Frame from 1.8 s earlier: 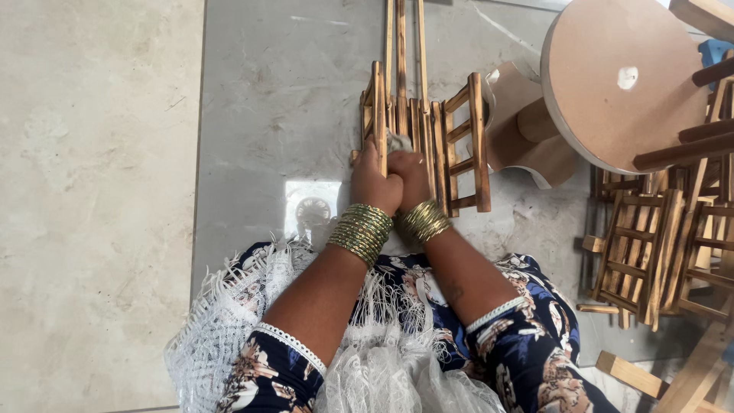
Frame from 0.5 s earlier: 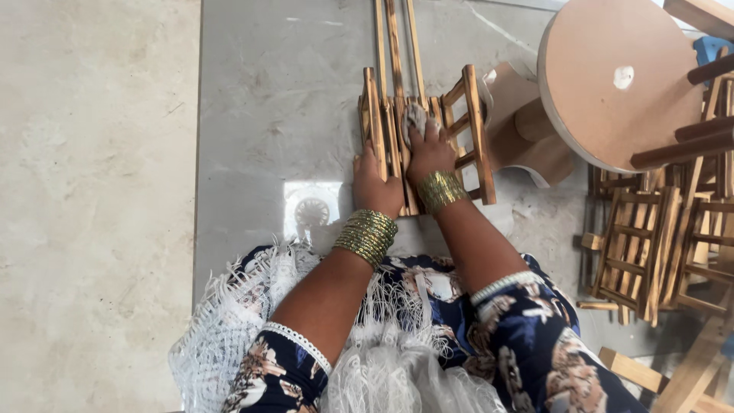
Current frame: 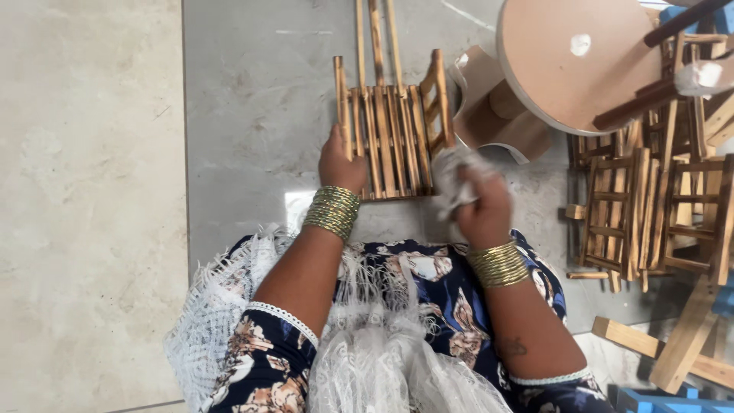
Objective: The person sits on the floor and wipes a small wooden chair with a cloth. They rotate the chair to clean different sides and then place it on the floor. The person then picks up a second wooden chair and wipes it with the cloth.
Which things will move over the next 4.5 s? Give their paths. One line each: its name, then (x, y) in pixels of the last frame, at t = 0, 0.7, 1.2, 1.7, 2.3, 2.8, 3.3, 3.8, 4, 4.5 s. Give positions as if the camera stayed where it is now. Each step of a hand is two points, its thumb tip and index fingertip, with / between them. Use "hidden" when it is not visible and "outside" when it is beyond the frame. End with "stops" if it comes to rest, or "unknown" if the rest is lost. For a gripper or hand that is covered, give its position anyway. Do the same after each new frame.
small slatted wooden cart (chair-like): (385, 135) (371, 134) (372, 129) (369, 126) (379, 127) (373, 126) stops
grey wiping cloth: (454, 178) (423, 152) (414, 174) (426, 166) (421, 167) (448, 150) (435, 143) (424, 159) (434, 155) (419, 157)
left hand: (357, 153)/(334, 120) (421, 182)/(409, 152) (400, 190)/(400, 166) (391, 185)/(391, 159) (389, 189)/(389, 166) (387, 184)/(383, 168) (394, 201)/(387, 177) (394, 197)/(390, 175) (391, 190)/(389, 172) (387, 199)/(396, 155)
right hand: (469, 191)/(461, 171) (414, 170)/(416, 147) (413, 184)/(411, 168) (430, 179)/(427, 159) (423, 180)/(420, 154) (446, 161)/(442, 139) (435, 162)/(427, 134) (435, 161)/(425, 133) (441, 163)/(439, 135) (410, 161)/(426, 135)

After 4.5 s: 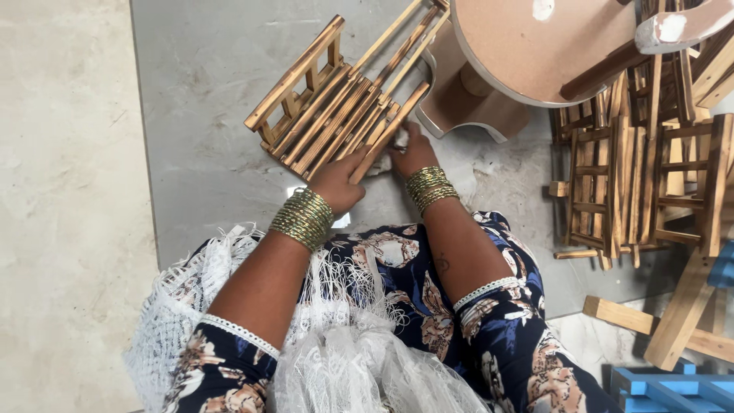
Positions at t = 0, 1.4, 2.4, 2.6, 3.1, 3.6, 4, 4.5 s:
small slatted wooden cart (chair-like): (338, 119) (339, 98) (307, 97) (300, 94) (311, 93) (310, 89) (286, 52) (320, 79)
grey wiping cloth: (396, 143) (405, 107) (421, 114) (407, 116) (404, 113) (378, 144) (380, 119) (328, 146)
left hand: (360, 190)/(366, 143) (358, 161)/(362, 133) (293, 158)/(313, 138) (289, 152)/(309, 129) (312, 161)/(326, 134) (300, 160)/(318, 137) (250, 134)/(270, 100) (270, 143)/(293, 109)
right hand: (387, 149)/(401, 120) (392, 119)/(398, 114) (417, 121)/(438, 95) (401, 123)/(415, 97) (411, 117)/(417, 84) (371, 145)/(375, 115) (375, 134)/(383, 108) (348, 177)/(333, 155)

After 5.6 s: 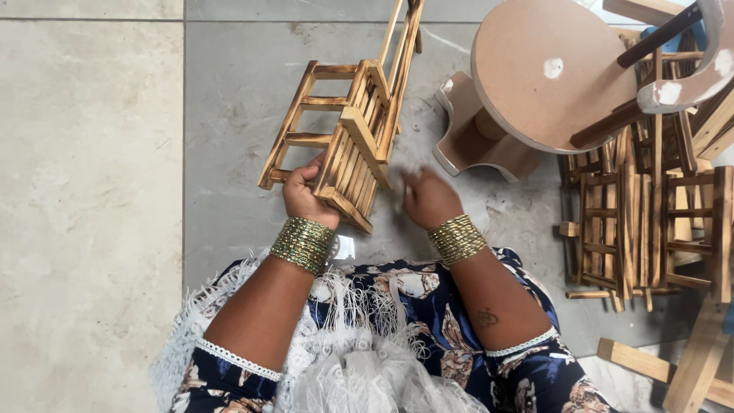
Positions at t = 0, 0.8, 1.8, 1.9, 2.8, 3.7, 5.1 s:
small slatted wooden cart (chair-like): (350, 138) (362, 128) (366, 125) (363, 125) (362, 123) (356, 130) (361, 144)
grey wiping cloth: (401, 186) (378, 161) (362, 171) (375, 172) (373, 182) (390, 195) (390, 164)
left hand: (311, 167)/(328, 149) (330, 176)/(348, 164) (335, 172)/(350, 163) (334, 171)/(351, 161) (335, 167)/(351, 160) (321, 162)/(333, 159) (324, 179)/(322, 168)
right hand: (409, 195)/(400, 175) (380, 193)/(383, 155) (372, 197)/(376, 170) (367, 195)/(369, 173) (365, 192)/(369, 170) (387, 214)/(386, 186) (401, 190)/(386, 162)

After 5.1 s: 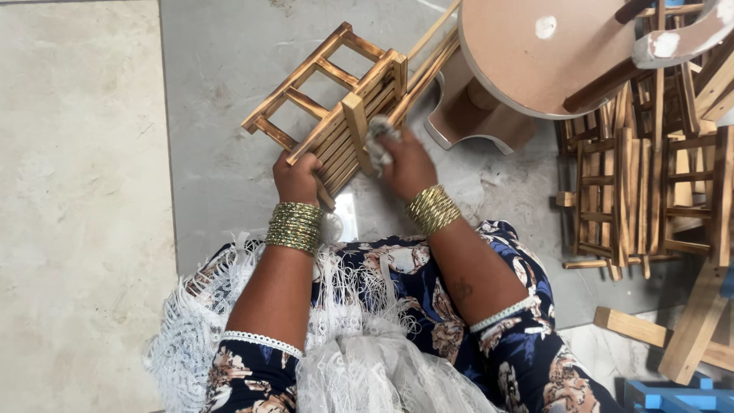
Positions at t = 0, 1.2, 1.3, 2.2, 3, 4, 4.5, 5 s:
small slatted wooden cart (chair-like): (350, 120) (350, 125) (351, 124) (351, 121) (350, 116) (331, 112) stops
grey wiping cloth: (381, 140) (399, 95) (408, 90) (388, 96) (380, 108) (407, 136) (378, 131) (396, 126)
left hand: (314, 158)/(312, 147) (311, 163)/(311, 151) (313, 163)/(313, 152) (313, 163)/(314, 152) (304, 137)/(307, 130) (299, 147)/(291, 133) stops
right hand: (393, 166)/(377, 138) (403, 116)/(401, 101) (415, 111)/(414, 99) (384, 128)/(379, 92) (399, 131)/(388, 104) (413, 146)/(408, 131) (381, 150)/(377, 143) (412, 145)/(402, 134)

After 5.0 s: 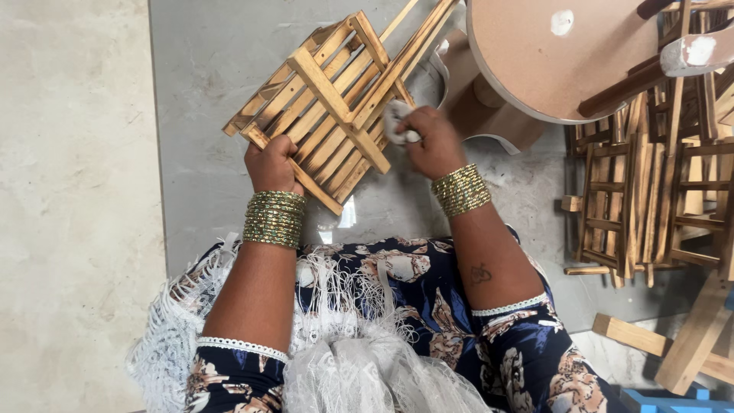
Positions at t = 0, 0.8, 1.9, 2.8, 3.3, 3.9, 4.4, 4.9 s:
grey wiping cloth: (398, 122) (370, 170) (395, 188) (389, 156) (419, 98) (389, 132) (373, 132) (420, 106)
left hand: (290, 143)/(283, 131) (304, 138)/(299, 130) (312, 142)/(306, 132) (315, 144)/(311, 134) (308, 142)/(304, 127) (292, 142)/(287, 128) (234, 116)/(259, 104) (260, 128)/(273, 131)
right hand: (413, 142)/(403, 130) (388, 193)/(381, 175) (398, 195)/(398, 176) (390, 165)/(388, 143) (414, 123)/(415, 93) (401, 139)/(393, 119) (372, 153)/(366, 130) (415, 129)/(424, 110)

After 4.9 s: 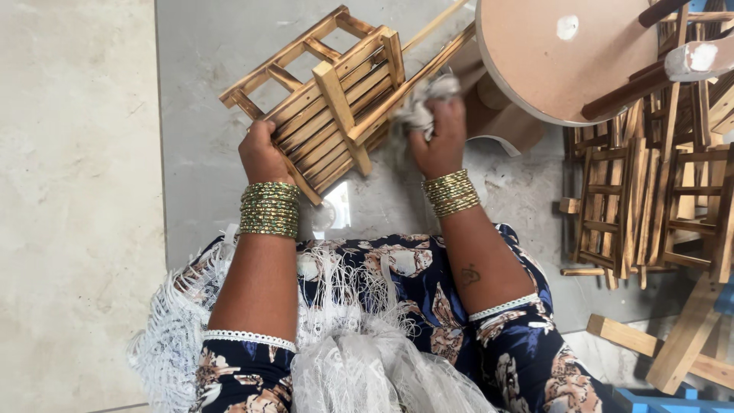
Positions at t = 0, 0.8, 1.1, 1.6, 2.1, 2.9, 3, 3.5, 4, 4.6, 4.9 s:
small slatted wooden cart (chair-like): (335, 109) (334, 105) (309, 89) (209, 106) (198, 130) (342, 88) (336, 81) (328, 58) (329, 54) (330, 48) (335, 36)
grey wiping cloth: (423, 106) (400, 107) (383, 106) (378, 114) (368, 156) (387, 149) (382, 143) (365, 126) (498, 144) (359, 162) (362, 81)
left hand: (264, 122)/(277, 125) (264, 126)/(279, 126) (246, 139)/(252, 122) (116, 179)/(125, 149) (60, 143)/(91, 140) (339, 144)/(368, 134) (359, 147)/(375, 134) (361, 147)/(374, 156) (352, 140)/(366, 143) (346, 148)/(375, 146) (363, 153)/(389, 155)
right hand: (418, 128)/(428, 110) (418, 98)/(416, 76) (406, 80)/(392, 62) (411, 76)/(389, 59) (389, 133)/(398, 114) (389, 163)/(389, 152) (377, 161)/(374, 148) (355, 161)/(354, 127) (522, 135)/(521, 118) (388, 188)/(371, 160) (358, 115)/(357, 83)

